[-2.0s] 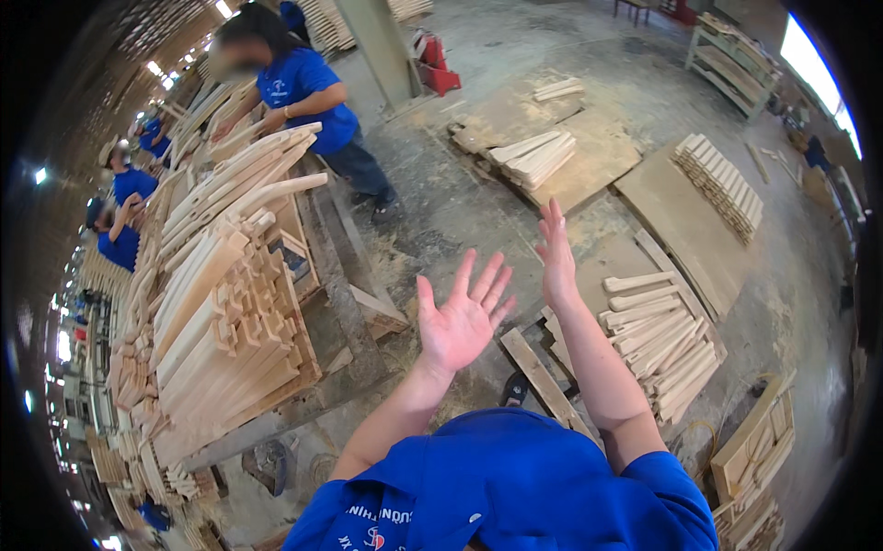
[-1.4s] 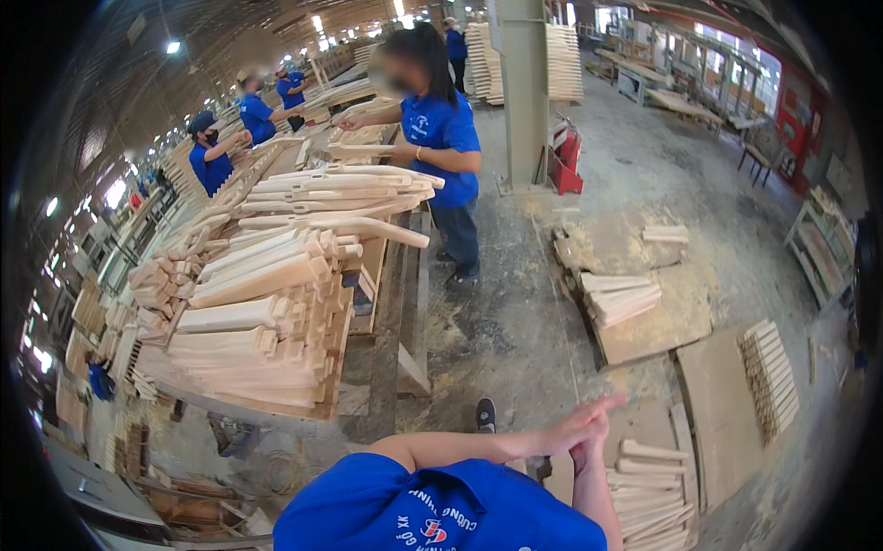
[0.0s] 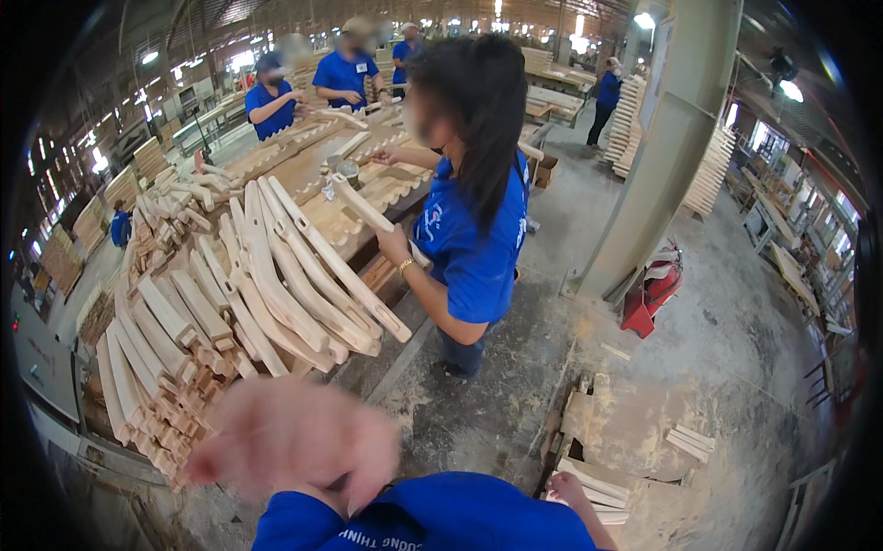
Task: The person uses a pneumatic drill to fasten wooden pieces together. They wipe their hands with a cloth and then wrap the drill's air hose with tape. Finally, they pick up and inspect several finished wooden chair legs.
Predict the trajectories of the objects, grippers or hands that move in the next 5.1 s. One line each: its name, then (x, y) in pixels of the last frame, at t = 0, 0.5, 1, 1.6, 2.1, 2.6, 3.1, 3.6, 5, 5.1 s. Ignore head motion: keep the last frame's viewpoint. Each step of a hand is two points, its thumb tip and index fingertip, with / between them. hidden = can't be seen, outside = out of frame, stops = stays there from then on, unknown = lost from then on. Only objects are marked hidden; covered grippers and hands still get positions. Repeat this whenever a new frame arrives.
right hand: (548, 476)/(548, 480) (499, 422)/(500, 426) (510, 442)/(516, 447) (485, 386)/(492, 391) (515, 381)/(521, 385) (508, 393)/(515, 395) (517, 398)/(520, 397) (510, 390)/(516, 391) stops

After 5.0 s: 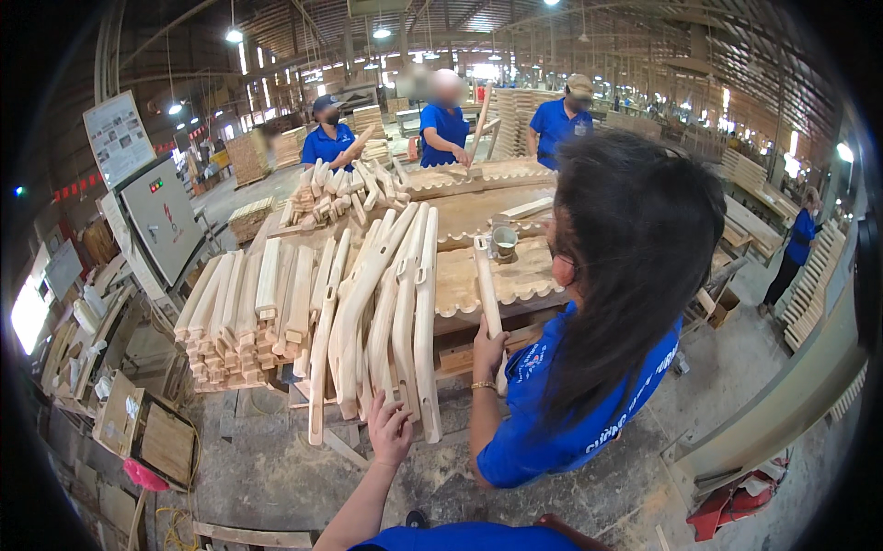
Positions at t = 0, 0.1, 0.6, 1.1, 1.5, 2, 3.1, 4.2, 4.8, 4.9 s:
left hand: (405, 422)/(409, 414) (402, 423)/(407, 415) (411, 417)/(417, 411) (407, 422)/(410, 415) (406, 422)/(410, 415) (404, 423)/(410, 416) (407, 415)/(410, 410) (497, 381)/(486, 376) (424, 363)/(429, 358) (454, 344)/(456, 342)
right hand: (525, 525)/(530, 528) (521, 527)/(525, 529) (535, 533)/(539, 532) (528, 531)/(531, 536) (529, 532)/(532, 535) (532, 540)/(533, 537) (531, 505)/(534, 507) (532, 330)/(520, 336) (543, 297)/(531, 299) (539, 293)/(527, 294)

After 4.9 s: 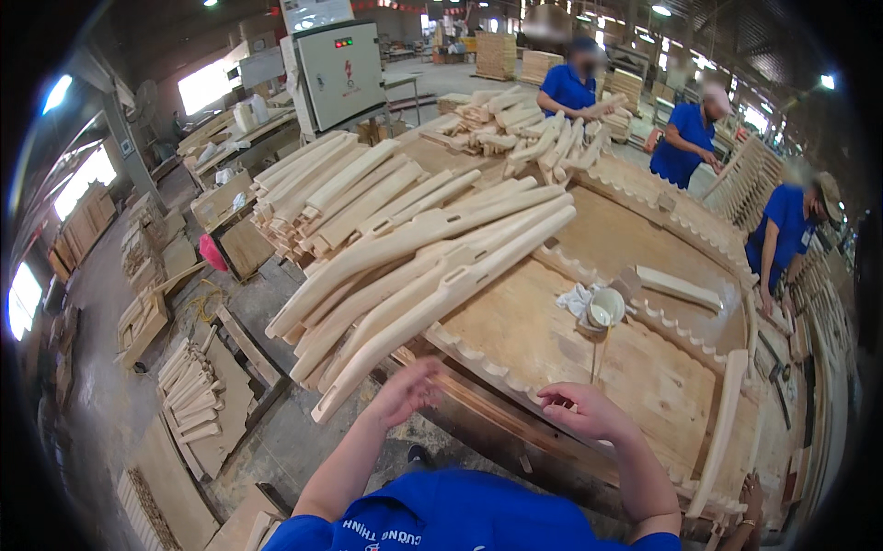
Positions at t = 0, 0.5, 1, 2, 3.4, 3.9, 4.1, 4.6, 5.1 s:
left hand: (414, 369)/(430, 367) (326, 265)/(324, 268) (355, 267)/(345, 264) (365, 255)/(374, 268) (391, 242)/(393, 243) (408, 312)/(416, 287) (457, 443)/(463, 428) (465, 357)/(484, 347) (485, 331)/(505, 326)
right hand: (548, 410)/(541, 397) (518, 312)/(500, 320) (494, 278)/(462, 282) (501, 267)/(468, 266) (590, 356)/(587, 353) (714, 465)/(713, 461) (689, 438)/(686, 435) (553, 303)/(550, 300) (465, 223)/(465, 215)

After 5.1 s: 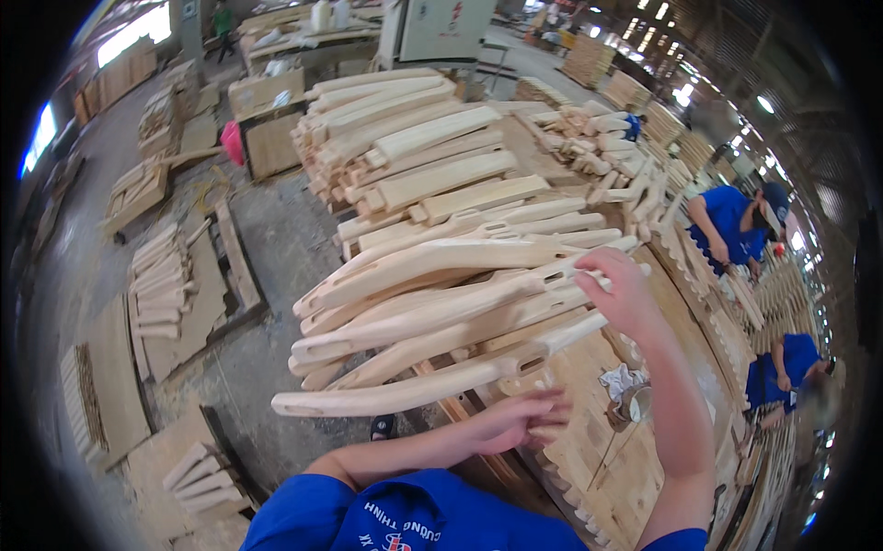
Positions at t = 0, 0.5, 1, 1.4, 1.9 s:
bundle of long curved wooden chair legs: (455, 303) (451, 296) (467, 309) (471, 300) (494, 299)
left hand: (546, 405)/(558, 396) (329, 263)/(334, 276) (399, 249)/(403, 278) (435, 214)/(449, 249) (459, 214)/(473, 249)
right hand: (582, 280)/(584, 268) (608, 296)/(606, 297) (579, 353)/(538, 340) (563, 409)/(539, 408) (557, 326)/(522, 309)

